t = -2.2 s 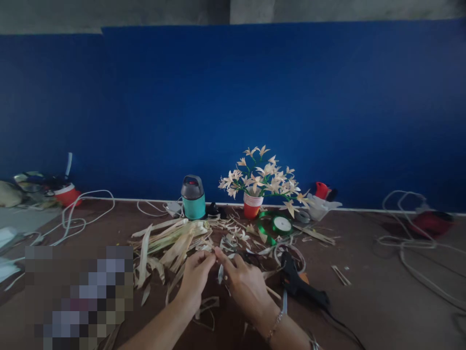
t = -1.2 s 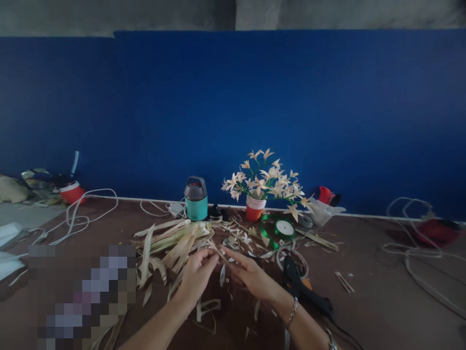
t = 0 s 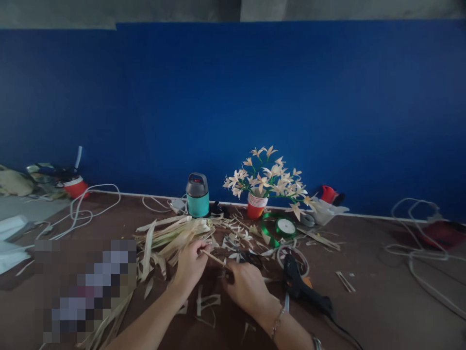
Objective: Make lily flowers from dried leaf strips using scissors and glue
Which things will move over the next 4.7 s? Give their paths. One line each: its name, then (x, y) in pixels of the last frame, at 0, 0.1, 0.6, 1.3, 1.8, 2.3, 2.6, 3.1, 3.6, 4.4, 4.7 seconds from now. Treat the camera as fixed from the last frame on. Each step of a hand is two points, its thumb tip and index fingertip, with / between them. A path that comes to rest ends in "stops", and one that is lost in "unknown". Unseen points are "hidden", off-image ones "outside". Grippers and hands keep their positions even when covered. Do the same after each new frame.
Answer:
thin wooden stick: (221, 262) (220, 263) (233, 244) (232, 247) (228, 253) (231, 250) (234, 248) (238, 245) (232, 251) (220, 246) (217, 245)
small dried leaf petal: (206, 249) (206, 249) (214, 252) (221, 253) (220, 245) (219, 254) (216, 250) (215, 252) (221, 255) (216, 250) (218, 251)
left hand: (210, 246)/(211, 251) (210, 247)/(211, 251) (210, 248)/(213, 249) (217, 251)/(220, 256) (218, 247)/(220, 249) (220, 252)/(220, 259) (218, 252)/(217, 262) (217, 252)/(215, 258) (222, 257)/(221, 263) (220, 252)/(219, 262) (220, 253)/(221, 262)
right hand: (228, 277)/(226, 273) (230, 275)/(226, 272) (239, 253)/(237, 261) (236, 255)/(235, 263) (230, 255)/(231, 239) (225, 261)/(216, 249) (232, 272)/(217, 248) (233, 254)/(226, 248) (228, 260)/(221, 251) (233, 268)/(219, 245) (237, 268)/(221, 244)

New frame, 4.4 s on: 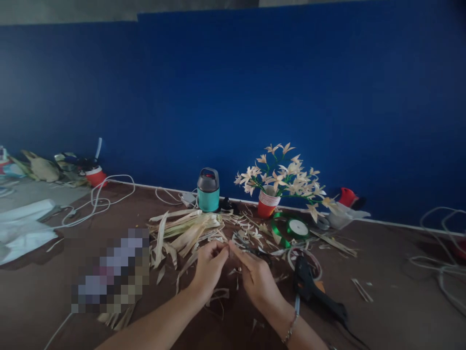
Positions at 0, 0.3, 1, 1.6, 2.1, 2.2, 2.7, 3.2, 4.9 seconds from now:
thin wooden stick: (231, 242) (228, 240) (285, 289) (251, 269) (251, 269) (251, 269) (248, 248) (246, 236) (247, 239)
small dried leaf petal: (226, 245) (228, 247) (237, 255) hidden hidden hidden (228, 241) (225, 234) (219, 256)
left hand: (230, 248)/(229, 258) (230, 249)/(230, 257) (231, 261)/(235, 264) (239, 264)/(239, 268) unknown
right hand: (243, 265)/(229, 241) (247, 264)/(231, 240) (253, 260)/(238, 241) (220, 260)/(222, 236) (185, 267)/(155, 264) (208, 245)/(165, 255) (244, 245)/(237, 234) (255, 251)/(248, 248) (255, 252)/(249, 244)

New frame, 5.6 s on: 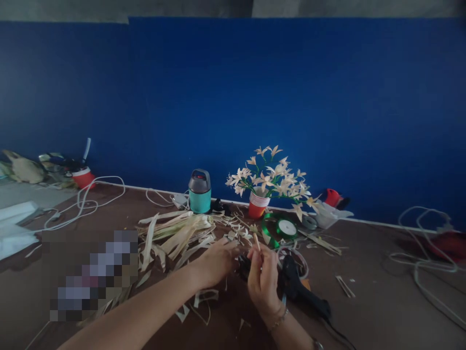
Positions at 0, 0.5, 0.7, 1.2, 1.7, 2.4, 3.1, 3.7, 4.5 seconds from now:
thin wooden stick: (258, 246) (236, 245) (236, 247) (222, 250) (223, 248) (223, 246) (245, 223) (237, 237) (231, 250)
small dried leaf petal: hidden (227, 248) (227, 253) (218, 246) (221, 247) (221, 239) (213, 230) hidden hidden
left hand: (237, 268)/(235, 270) (228, 257)/(235, 248) (226, 257)/(231, 254) (220, 248)/(223, 254) (224, 250)/(224, 262) (221, 242)/(222, 249) (211, 234)/(214, 238) (220, 262)/(219, 264) (194, 233)/(204, 229)
right hand: (256, 255)/(249, 255) (237, 256)/(235, 250) (237, 253)/(235, 255) (226, 255)/(219, 241) (240, 270)/(223, 241) (230, 252)/(226, 232) (257, 241)/(249, 222) (245, 247)/(238, 240) (236, 256)/(235, 255)

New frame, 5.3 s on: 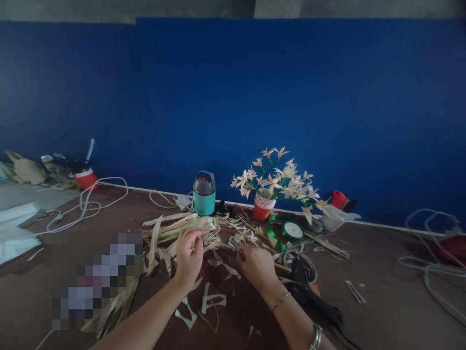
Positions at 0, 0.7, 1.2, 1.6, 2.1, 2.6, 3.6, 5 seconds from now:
thin wooden stick: (236, 250) (246, 240) (249, 281) (275, 280) (228, 256) (253, 222) (247, 226) (236, 272)
small dried leaf petal: (207, 233) (229, 247) (224, 246) (222, 243) (224, 245) (223, 236) (221, 251) hidden
left hand: (200, 237)/(209, 234) (227, 249)/(228, 256) (224, 248)/(224, 255) (225, 247)/(223, 258) (226, 246)/(225, 252) (221, 241)/(221, 248) (216, 251)/(219, 255) (211, 246)/(210, 253)
right hand: (242, 252)/(241, 255) (237, 241)/(234, 250) (233, 255)/(221, 246) (245, 260)/(228, 238) (231, 258)/(225, 238) (258, 239)/(249, 221) (256, 240)/(245, 222) (248, 273)/(232, 274)

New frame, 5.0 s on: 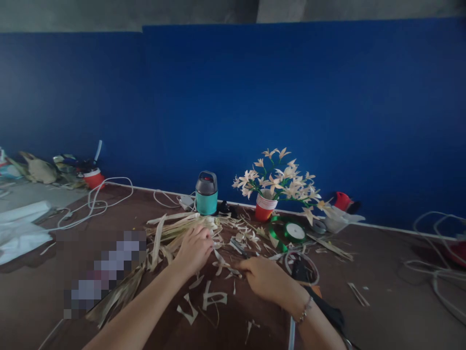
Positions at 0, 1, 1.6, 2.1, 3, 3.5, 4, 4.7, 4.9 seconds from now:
thin wooden stick: (237, 271) hidden (240, 273) (235, 255) (242, 241) (229, 251) (272, 284) (235, 238) (228, 248)
small dried leaf petal: hidden hidden hidden hidden (230, 250) (225, 242) (222, 239) (224, 235) (224, 240)
left hand: (212, 245)/(212, 252) (212, 242)/(215, 243) (211, 245)/(212, 251) (209, 241)/(213, 243) (229, 251)/(227, 255) (225, 245)/(226, 249) (225, 246)/(223, 254) (223, 239)/(222, 246) (225, 244)/(225, 249)

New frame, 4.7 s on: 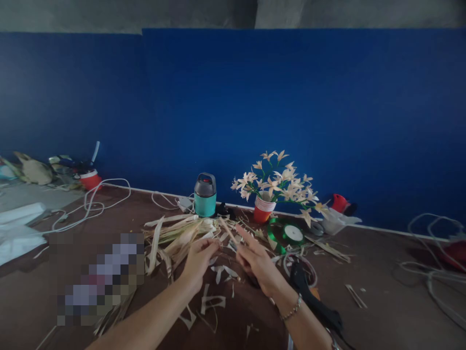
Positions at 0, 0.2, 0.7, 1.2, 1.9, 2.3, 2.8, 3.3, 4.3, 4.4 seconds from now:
thin wooden stick: (234, 240) (228, 250) (251, 228) (241, 296) stops
black-handled scissors: (245, 257) (245, 257) (245, 257) (245, 257) (245, 257) (245, 259) (242, 256) (226, 264) stops
small dried leaf petal: (223, 237) (223, 242) (221, 236) (229, 249) (222, 244) (221, 241) (218, 239) stops
right hand: (240, 244)/(238, 226) (227, 253)/(220, 240) (257, 241)/(249, 228) (236, 249)/(232, 253) (252, 257)/(248, 257) (260, 272)/(252, 262) (240, 263)/(234, 247) (219, 269)/(220, 256) stops

